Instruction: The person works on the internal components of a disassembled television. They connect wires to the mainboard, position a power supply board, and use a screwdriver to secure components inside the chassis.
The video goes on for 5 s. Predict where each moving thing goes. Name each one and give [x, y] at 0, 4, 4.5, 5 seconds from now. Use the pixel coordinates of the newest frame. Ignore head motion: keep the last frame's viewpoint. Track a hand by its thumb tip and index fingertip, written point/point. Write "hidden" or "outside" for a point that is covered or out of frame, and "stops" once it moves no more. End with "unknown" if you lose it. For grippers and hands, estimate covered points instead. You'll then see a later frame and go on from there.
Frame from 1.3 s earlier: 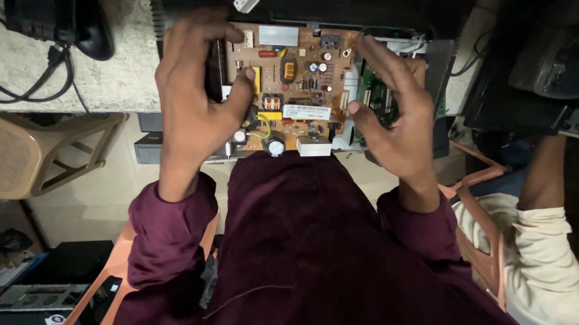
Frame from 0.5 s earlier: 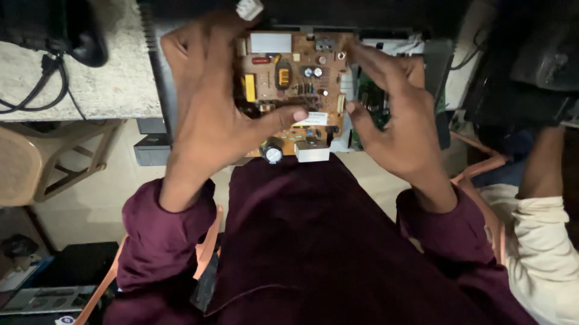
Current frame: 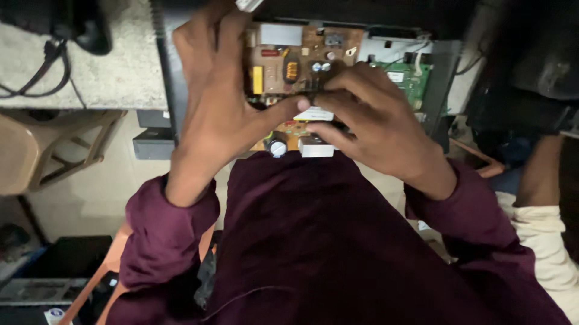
long thin green-handled screwdriver: hidden [383, 210] [434, 113] [476, 165]
right hand: [311, 136]/[316, 99] [428, 259]/[423, 229] [442, 131]/[438, 113] [502, 152]/[498, 150]

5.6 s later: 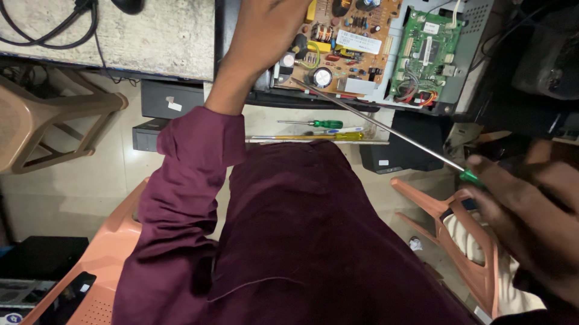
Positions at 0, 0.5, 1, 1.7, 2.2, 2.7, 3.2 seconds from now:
long thin green-handled screwdriver: [430, 152] [420, 161] [461, 155] [417, 154] [412, 160] [458, 145] [425, 159]
right hand: [476, 206]/[473, 166] [467, 208]/[470, 179] [518, 176]/[504, 163] [465, 208]/[458, 161] [467, 229]/[459, 182] [517, 163]/[496, 155] [471, 217]/[482, 189]

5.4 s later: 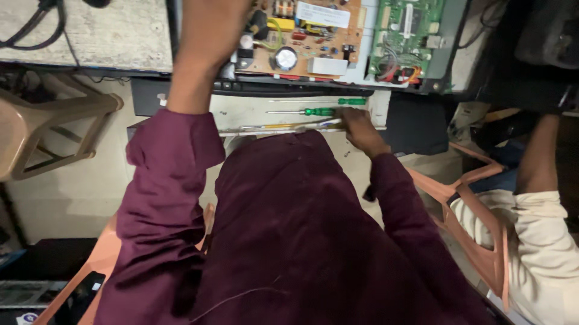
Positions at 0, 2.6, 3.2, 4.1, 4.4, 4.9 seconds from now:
brown power supply board: hidden [296, 17] [298, 18] [302, 8] [306, 7] [298, 4]
white and blue toothbrush: hidden [324, 112] [303, 114] hidden hidden hidden
right hand: [348, 124]/[341, 114] [366, 148]/[353, 124] [314, 124]/[314, 114] [318, 80]/[327, 68] [318, 82]/[326, 66] [311, 84]/[323, 65]

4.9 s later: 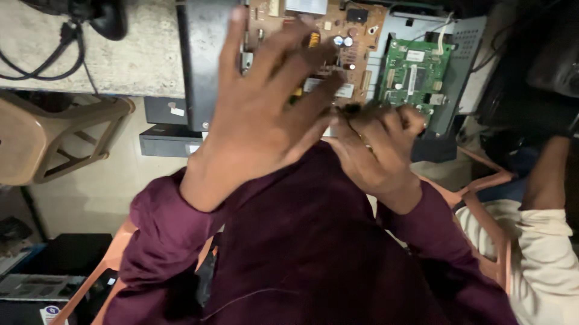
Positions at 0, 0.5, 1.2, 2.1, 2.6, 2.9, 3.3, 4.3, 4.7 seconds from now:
brown power supply board: [312, 68] [309, 70] [306, 71] [308, 68] [311, 69] [312, 67] [315, 65] [334, 69] [437, 88]
black device chassis with green mainboard: [326, 63] [326, 63] [326, 63] [326, 63] [326, 63] [326, 63] [326, 63] [338, 69] [355, 76]
left hand: [327, 121]/[329, 90] [314, 101]/[336, 81] [310, 101]/[323, 91] [311, 99]/[326, 84] [316, 99]/[325, 85] [216, 70]/[209, 38] [236, 104]/[237, 65] [194, 90]/[191, 25] [300, 104]/[291, 49]
right hand: [322, 132]/[334, 118] [466, 87]/[467, 62] [459, 75]/[452, 39] [367, 95]/[383, 67] [362, 102]/[374, 89] [358, 99]/[375, 94] [363, 99]/[377, 95] [362, 127]/[384, 100] [449, 135]/[443, 105]

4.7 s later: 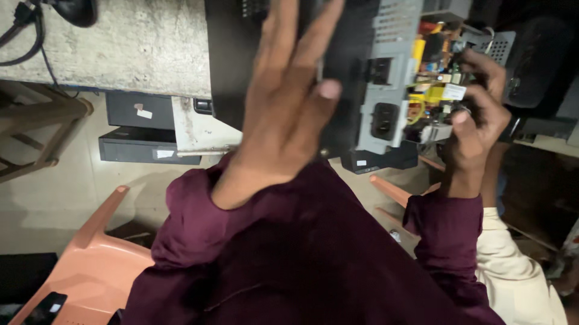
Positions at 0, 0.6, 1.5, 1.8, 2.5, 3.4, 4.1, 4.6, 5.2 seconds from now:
brown power supply board: [436, 77] [449, 73] [332, 59] [325, 58] [320, 64] stops
black device chassis with green mainboard: [362, 63] [364, 62] [345, 60] [335, 64] stops
green-handled screwdriver with metal collar: hidden hidden [309, 133] [309, 133] [309, 133] [315, 133] [312, 139] [311, 138] [326, 143]
left hand: [329, 75]/[326, 15] [345, 74]/[337, 13] [226, 57]/[217, 13] [150, 86]/[153, 73] [214, 134]/[218, 125] [212, 135]/[215, 123] [249, 126]/[253, 125] [251, 126]/[255, 126] [257, 139]/[258, 134]
right hand: [456, 114]/[442, 92] [458, 111]/[446, 82] [383, 89]/[381, 80] [381, 85]/[386, 75] [335, 151]/[334, 142] [324, 134]/[327, 123] [331, 140]/[331, 134] [330, 140]/[328, 136] [341, 137]/[349, 130]

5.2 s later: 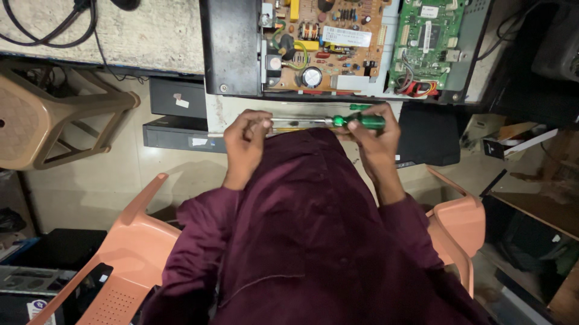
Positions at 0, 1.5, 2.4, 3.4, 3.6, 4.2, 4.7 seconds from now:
brown power supply board: [326, 34] [306, 41] [305, 40] [310, 44] [307, 45] [302, 45] [301, 46]
green-handled screwdriver with metal collar: [331, 121] [563, 123] [550, 88] [562, 92] [552, 93] [514, 112] [501, 90]
left hand: [267, 121]/[268, 117] [355, 84]/[351, 72] [360, 108]/[355, 56] [401, 68]/[376, 56] [407, 63]/[378, 50] [376, 46]/[393, 47] [376, 49]/[388, 51]
right hand: [354, 121]/[363, 113] [572, 157]/[563, 150] [563, 133]/[542, 138] [563, 133]/[562, 130] [562, 132]/[563, 131] [525, 168]/[545, 166] [507, 157]/[547, 146]

